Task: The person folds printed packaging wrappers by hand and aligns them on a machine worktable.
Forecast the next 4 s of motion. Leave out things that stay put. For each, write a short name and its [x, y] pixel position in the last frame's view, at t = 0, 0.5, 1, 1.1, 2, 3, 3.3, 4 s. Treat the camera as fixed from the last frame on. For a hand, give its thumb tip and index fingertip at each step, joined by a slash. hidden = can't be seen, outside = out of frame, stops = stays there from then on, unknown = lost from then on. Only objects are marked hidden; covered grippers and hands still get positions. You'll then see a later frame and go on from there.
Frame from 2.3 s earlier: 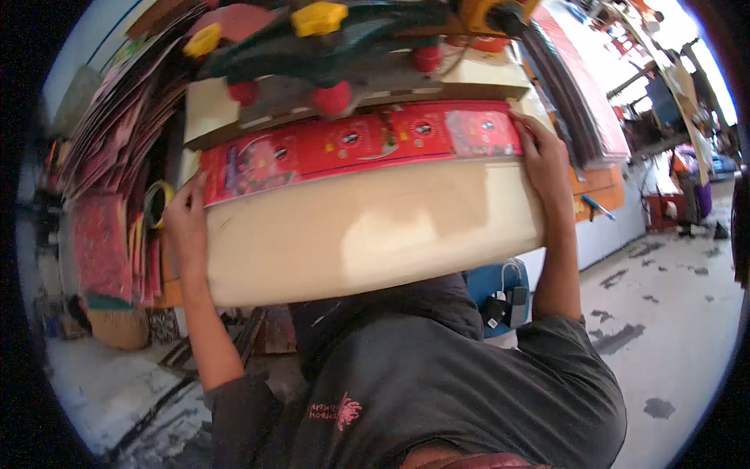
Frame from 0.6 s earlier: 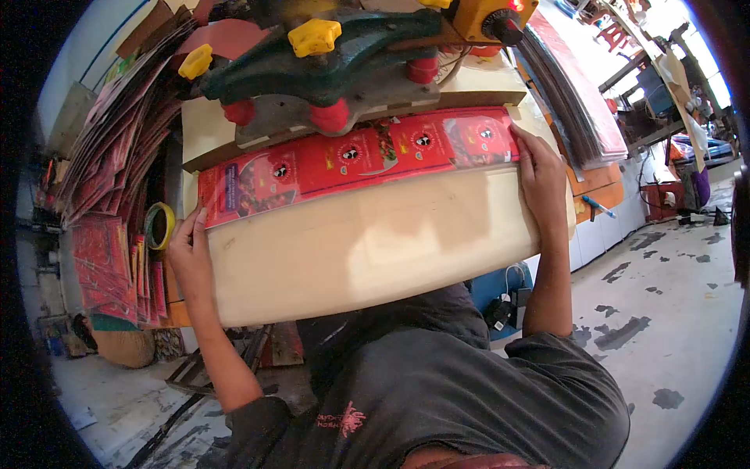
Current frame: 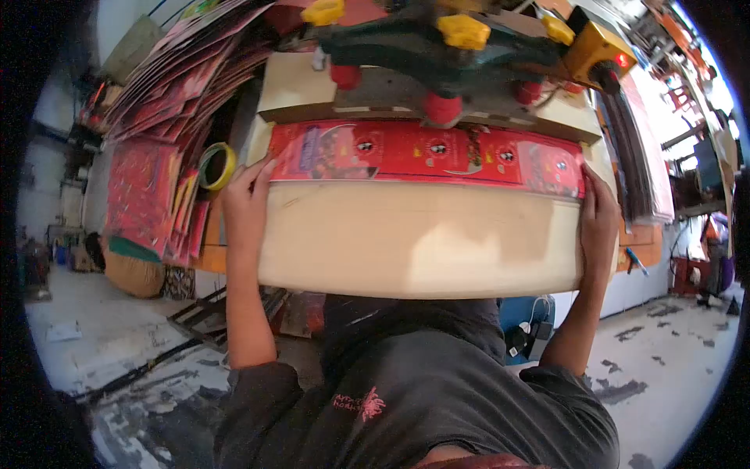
long red printed wrapper: [431, 152] [435, 154] [446, 152] [447, 152] [445, 153] [454, 175] [457, 212] [418, 320]
left hand: [266, 167]/[264, 159] [272, 167]/[270, 156] [270, 165]/[267, 158] [270, 164]/[268, 157] [284, 153]/[276, 139] [281, 192]/[270, 176] [278, 272]/[266, 235] [452, 296]/[434, 242]
right hand: [590, 184]/[586, 167] [593, 187]/[590, 169] [594, 186]/[591, 167] [593, 185]/[591, 168] [584, 169]/[584, 159] [599, 175]/[611, 157] [604, 181]/[609, 159] [514, 282]/[504, 260]

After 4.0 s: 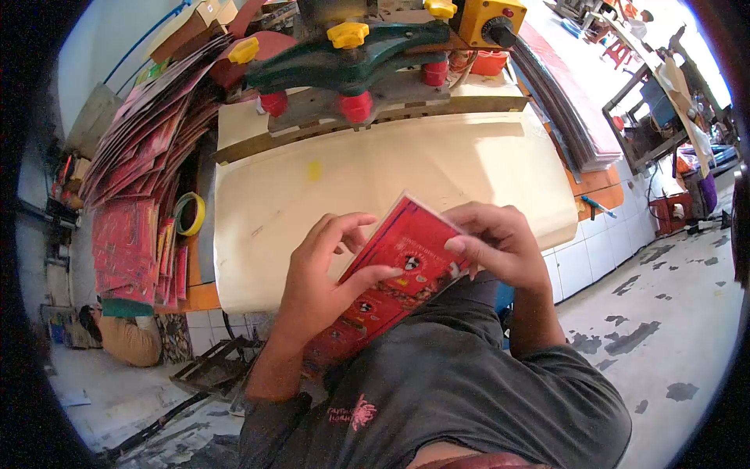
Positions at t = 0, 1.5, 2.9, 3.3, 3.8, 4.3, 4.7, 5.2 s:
long red printed wrapper: [373, 295] [421, 335] [511, 251] [481, 249] [471, 230] [241, 168] [232, 239] [355, 201]
left hand: [397, 267]/[370, 225] [407, 368]/[386, 351] [120, 359]/[128, 362] [129, 314]/[117, 308] [415, 279]/[409, 238] [245, 261]/[236, 215] [171, 265]/[171, 241] [169, 278]/[173, 258]
right hand: [450, 241]/[438, 226] [443, 328]/[413, 326] [652, 188]/[643, 170] [609, 166]/[598, 155] [601, 125]/[589, 83] [440, 321]/[400, 267] [425, 279]/[413, 256] [560, 157]/[548, 159]

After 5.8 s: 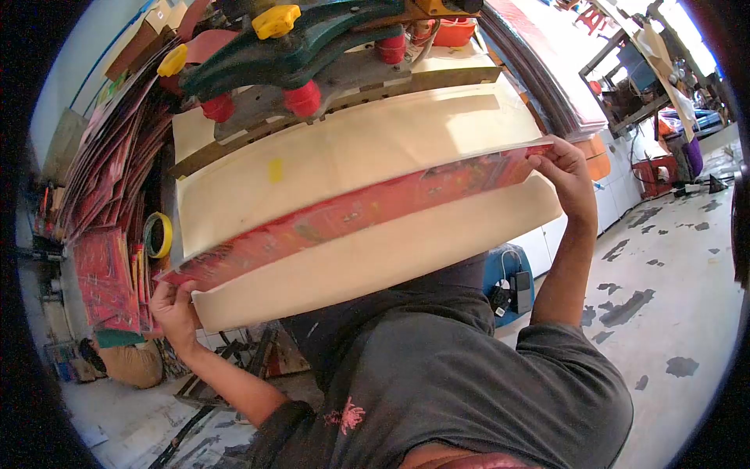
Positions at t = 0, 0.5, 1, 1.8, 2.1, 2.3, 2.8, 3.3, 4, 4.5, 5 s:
long red printed wrapper: [349, 215] [350, 198] [343, 147] [337, 149] [329, 153] [322, 153] [322, 156] [336, 150] [326, 152] [318, 154] [319, 154]
left hand: [189, 280]/[183, 275] [181, 268]/[184, 268] [193, 198]/[191, 188] [192, 198]/[192, 193] [192, 199]/[191, 194] [193, 201]/[192, 195] [190, 204]/[190, 195] [192, 197]/[192, 192] [192, 227]/[191, 221] stops
right hand: [532, 161]/[526, 145] [525, 157]/[520, 150] [481, 113]/[483, 103] [483, 109]/[483, 100] [482, 106]/[480, 98] [483, 107]/[481, 98] [482, 108]/[479, 98] [484, 106]/[482, 100] [496, 125]/[491, 115] [494, 123]/[488, 113] [498, 125]/[493, 117]

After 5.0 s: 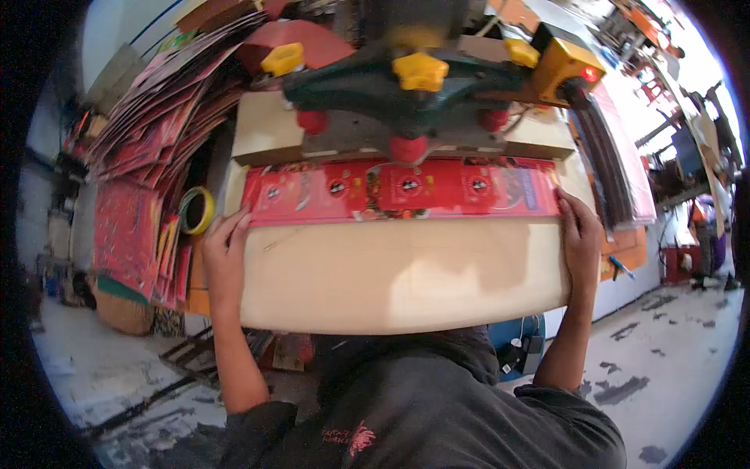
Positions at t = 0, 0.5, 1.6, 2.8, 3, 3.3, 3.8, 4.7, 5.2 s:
long red printed wrapper: [401, 190] [415, 186] [418, 185] [414, 185] [415, 186] [413, 189] [410, 198] [417, 208] [409, 213]
left hand: [248, 218]/[245, 208] [249, 218]/[244, 209] [247, 221]/[245, 209] [257, 188]/[254, 177] [257, 187]/[256, 175] [256, 187]/[251, 173] [252, 193]/[240, 171] [224, 195]/[213, 168] [211, 195]/[213, 210]
right hand: [567, 205]/[563, 194] [566, 205]/[562, 193] [567, 207]/[563, 194] [556, 177]/[555, 169] [557, 178]/[554, 169] [562, 181]/[561, 166] [565, 184]/[574, 159] [577, 183]/[576, 197] [587, 187]/[583, 190]

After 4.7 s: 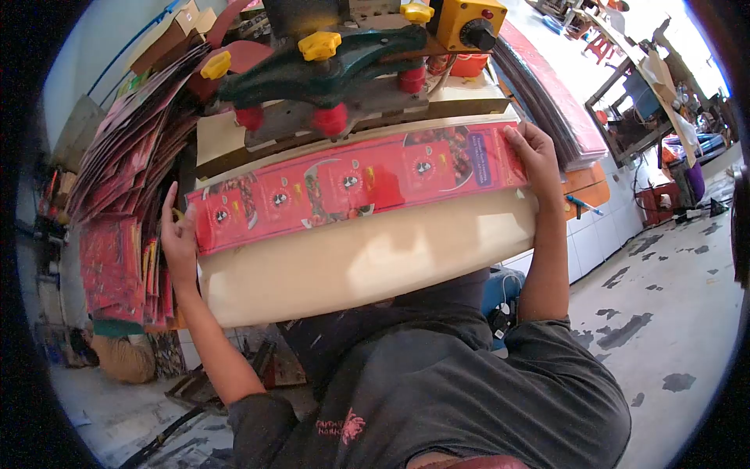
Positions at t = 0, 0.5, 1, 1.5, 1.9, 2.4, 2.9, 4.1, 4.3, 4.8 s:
long red printed wrapper: [355, 181] [347, 186] [356, 198] [354, 206] [361, 203] [363, 202] [381, 195] [344, 313] stops
left hand: [192, 206]/[180, 186] [181, 209]/[185, 223] [196, 232]/[185, 235] [289, 207]/[281, 198] [359, 193]/[344, 182] [356, 181]/[343, 175] [357, 176]/[347, 172] [351, 247]/[345, 246] [356, 242]/[343, 238] [343, 226]/[339, 230]
right hand: [508, 131]/[511, 144] [517, 130]/[515, 135] [524, 134]/[518, 140] [487, 148]/[493, 144] [420, 168]/[424, 161] [391, 171]/[396, 165] [546, 148]/[535, 139] [376, 257]/[384, 249] [369, 258]/[382, 250] [369, 261]/[376, 247]

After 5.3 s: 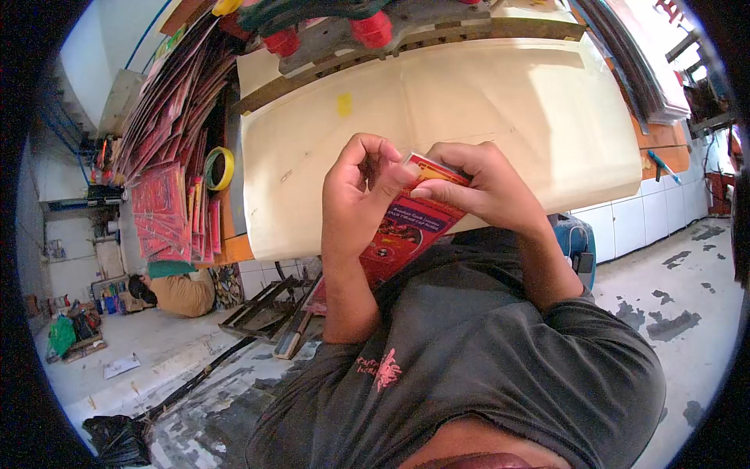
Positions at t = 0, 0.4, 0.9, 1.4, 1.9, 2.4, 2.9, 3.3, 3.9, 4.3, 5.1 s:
long red printed wrapper: [384, 251] [386, 251] [395, 254] [437, 276] [434, 265] [430, 252] [490, 235] [514, 284] [670, 245] [658, 253] [601, 166]
left hand: [401, 155]/[393, 161] [401, 156]/[392, 160] [415, 200]/[400, 205] [429, 299]/[411, 279] [438, 310]/[418, 291] [206, 281]/[229, 275] [105, 283]/[110, 283] [137, 321]/[137, 321] [168, 337]/[169, 341] [145, 332]/[152, 329] [130, 321]/[139, 312]
right hand: [423, 193]/[430, 179] [422, 194]/[430, 181] [433, 234]/[435, 217] [449, 283]/[436, 273] [468, 295]/[462, 283] [561, 242]/[519, 215] [711, 173]/[698, 169] unknown

